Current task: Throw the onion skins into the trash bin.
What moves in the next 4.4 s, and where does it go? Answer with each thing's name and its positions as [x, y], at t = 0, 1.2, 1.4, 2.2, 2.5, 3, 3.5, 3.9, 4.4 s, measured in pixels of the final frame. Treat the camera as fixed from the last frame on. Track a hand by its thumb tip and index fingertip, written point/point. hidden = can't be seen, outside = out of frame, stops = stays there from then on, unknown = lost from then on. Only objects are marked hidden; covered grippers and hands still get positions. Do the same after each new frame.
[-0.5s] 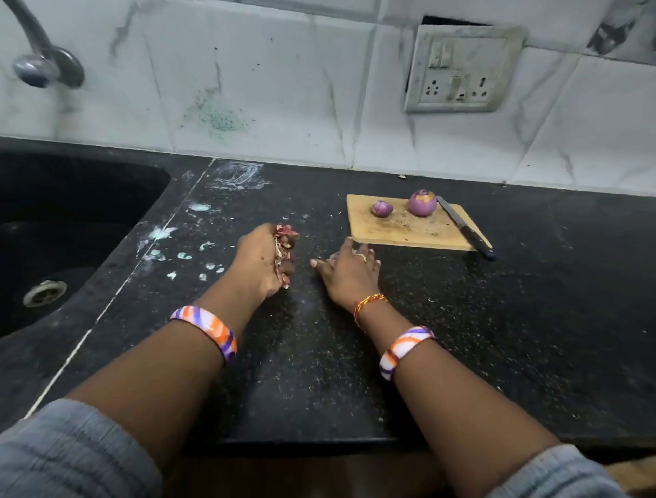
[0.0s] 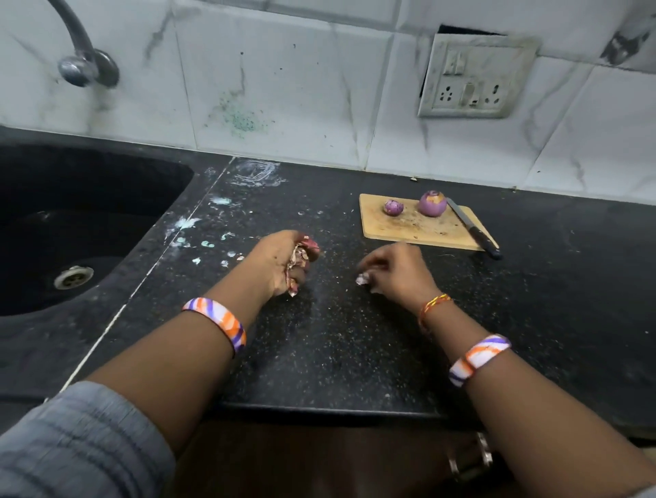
bunch of onion skins: [299, 263] [291, 275] [278, 278] [300, 305] [305, 308] [313, 311] [268, 289] [76, 363] outside
left hand: [303, 241]/[314, 250] [290, 257]/[298, 266] [277, 260]/[284, 270] [313, 296]/[315, 311] [321, 304]/[323, 320] [332, 309]/[331, 329] [272, 251]/[267, 291] [40, 344]/[37, 359] outside
right hand: [371, 269]/[357, 263] [379, 305]/[367, 295] [342, 338]/[327, 331] [370, 424]/[368, 408] [392, 411]/[371, 410] [366, 383]/[358, 375] [266, 309]/[251, 285] [15, 471]/outside outside

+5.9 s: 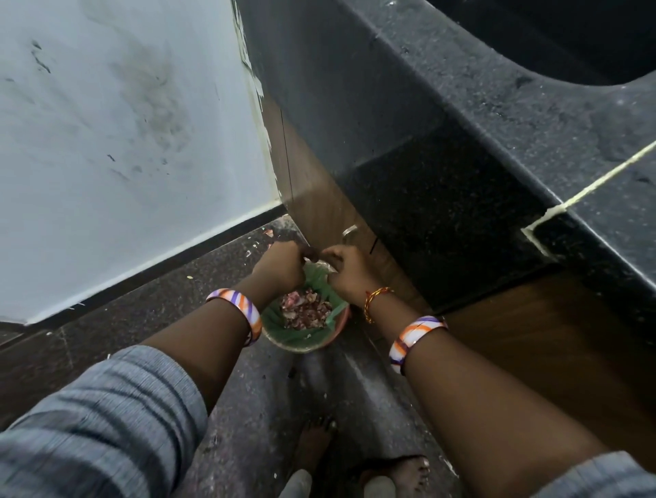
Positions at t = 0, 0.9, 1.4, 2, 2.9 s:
left hand: [295, 267]/[314, 261] [587, 194]/[594, 226] outside outside outside
right hand: [327, 274]/[319, 256] [631, 205]/[648, 227] outside outside outside

